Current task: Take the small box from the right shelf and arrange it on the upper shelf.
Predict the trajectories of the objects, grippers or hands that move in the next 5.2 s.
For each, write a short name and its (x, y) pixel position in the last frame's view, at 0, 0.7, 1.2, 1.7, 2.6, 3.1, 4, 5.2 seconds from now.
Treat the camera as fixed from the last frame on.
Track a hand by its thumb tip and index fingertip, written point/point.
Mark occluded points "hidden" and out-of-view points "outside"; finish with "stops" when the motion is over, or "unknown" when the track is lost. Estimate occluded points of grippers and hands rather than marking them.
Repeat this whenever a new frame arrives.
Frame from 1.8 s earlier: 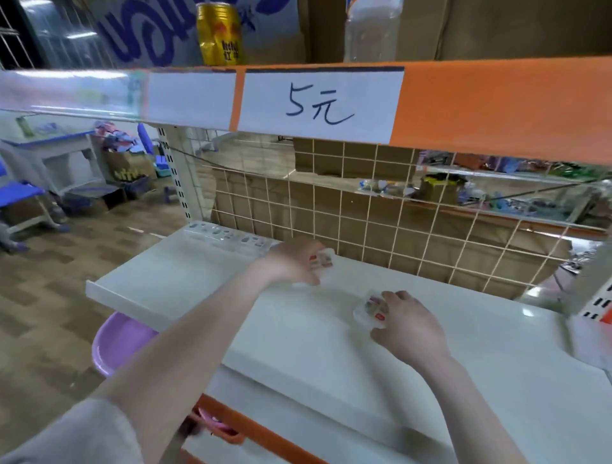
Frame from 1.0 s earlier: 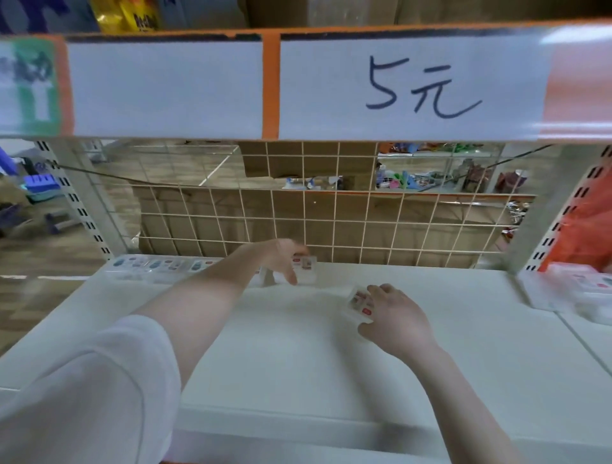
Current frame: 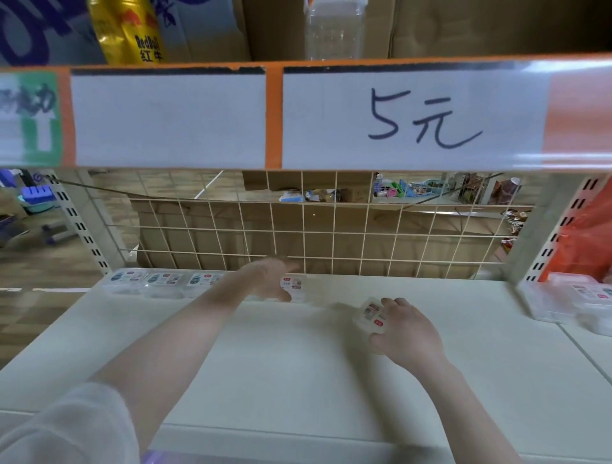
small clear plastic box: (373, 317) (342, 293) (335, 291) (341, 296) (333, 298) (334, 299) (329, 288) (326, 289)
left hand: (288, 298)/(297, 264) (233, 340)/(217, 316) (230, 344)/(213, 324) (231, 345)/(214, 325) (231, 344)/(214, 324) (229, 349)/(213, 331) (231, 346)/(214, 328) (260, 347)/(255, 318)
right hand: (375, 329)/(379, 310) (346, 304)/(354, 296) (332, 309)/(336, 286) (357, 315)/(321, 279) (317, 301)/(345, 286) (320, 304)/(343, 284) (327, 296)/(334, 276) (383, 363)/(401, 344)

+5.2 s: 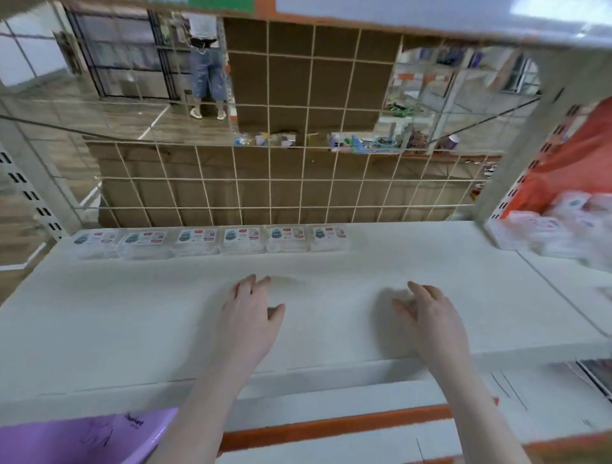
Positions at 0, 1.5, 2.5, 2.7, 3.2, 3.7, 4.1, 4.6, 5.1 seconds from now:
left hand: (279, 297)/(267, 270) outside/(609, 268) outside/(600, 244) outside/(601, 252) outside outside outside outside/(611, 244) outside/(611, 279)
right hand: (397, 297)/(409, 280) outside outside outside outside outside outside outside outside

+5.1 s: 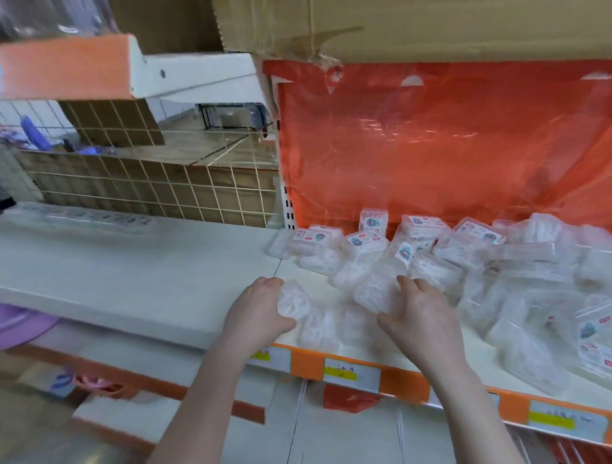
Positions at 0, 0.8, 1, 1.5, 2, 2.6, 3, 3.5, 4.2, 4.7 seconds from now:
small clear plastic box: (380, 294) (78, 323) (53, 310) (8, 253) outside outside outside outside outside outside
small clear plastic box: (292, 301) outside outside outside outside outside outside outside stops
left hand: (290, 314)/(280, 285) outside outside outside outside outside outside outside outside outside
right hand: (382, 311)/(397, 282) (69, 333)/(99, 302) (49, 321)/(72, 290) (6, 260)/(26, 241) outside outside outside outside outside outside

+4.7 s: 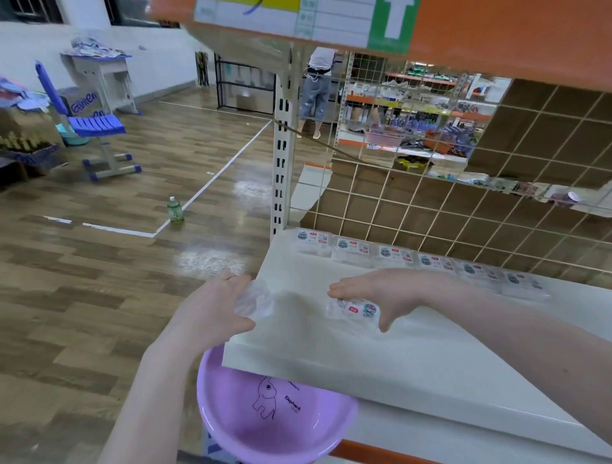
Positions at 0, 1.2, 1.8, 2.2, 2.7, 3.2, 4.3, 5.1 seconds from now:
small clear plastic box: (354, 310) (334, 306) (307, 267) (307, 260) stops
small clear plastic box: (253, 300) (241, 299) (241, 296) (245, 294) (272, 298) (329, 308) (372, 325) (368, 305)
left hand: (250, 317)/(249, 278) (240, 315)/(231, 282) (238, 315)/(231, 281) (242, 313)/(238, 275) (267, 314)/(263, 278) (325, 317)/(325, 272) (370, 312)/(366, 313) (368, 316)/(361, 278)
right hand: (379, 326)/(327, 289) (339, 319)/(322, 283) (314, 274)/(314, 258) (314, 268)/(312, 250) (336, 276)/(332, 260) (413, 311)/(414, 302) (425, 307)/(422, 295) (428, 307)/(423, 299)

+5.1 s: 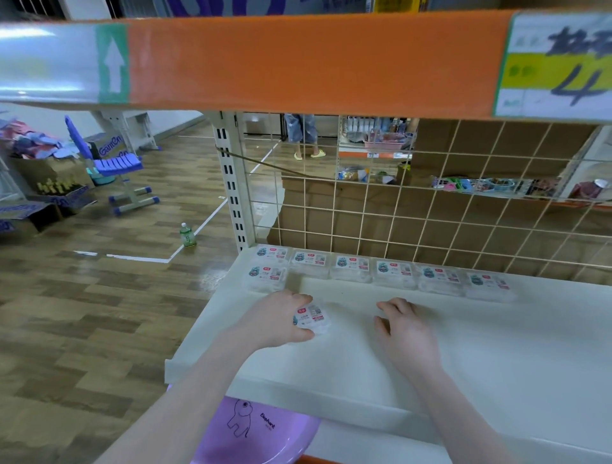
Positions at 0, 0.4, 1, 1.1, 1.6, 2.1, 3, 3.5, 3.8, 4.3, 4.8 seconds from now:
small clear plastic box: (310, 317) (317, 311) (313, 285) (313, 284) (311, 285) (306, 282) stops
left hand: (313, 327)/(312, 290) (322, 318)/(323, 284) (310, 290)/(319, 279) (309, 288)/(317, 275) (307, 292)/(318, 273) (365, 334)/(367, 300) outside outside outside outside outside
right hand: (381, 316)/(380, 308) (382, 322)/(382, 319) (379, 340)/(382, 330) (380, 341)/(383, 329) (386, 322)/(386, 317) (509, 415)/(526, 401) unknown

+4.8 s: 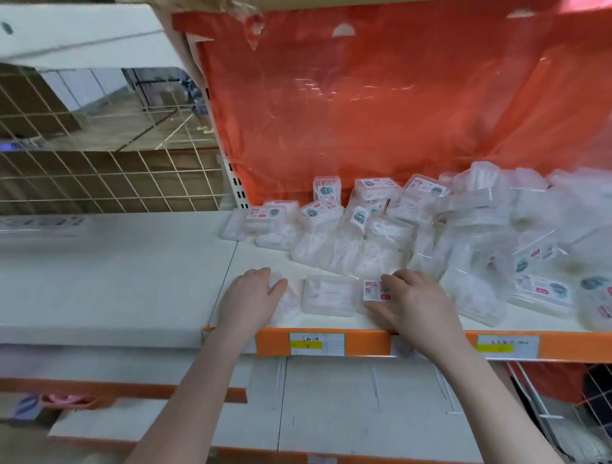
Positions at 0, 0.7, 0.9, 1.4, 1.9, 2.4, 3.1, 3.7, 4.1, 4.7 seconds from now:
small clear plastic box: (381, 295) (381, 295) (379, 297) (376, 295) (383, 290) (314, 287) (54, 345) outside outside outside
small clear plastic box: (285, 301) (280, 296) (282, 293) (284, 292) (267, 287) (219, 310) outside outside outside outside
left hand: (281, 276)/(268, 272) (285, 301)/(282, 263) (288, 301)/(277, 265) (284, 305)/(287, 263) (277, 301)/(267, 259) (231, 324)/(216, 276) outside outside outside outside
right hand: (371, 310)/(388, 293) (365, 301)/(379, 276) (365, 302)/(380, 280) (372, 308)/(378, 273) (384, 306)/(391, 273) (316, 296)/(317, 263) (56, 354)/(74, 312) outside/(3, 271) outside outside

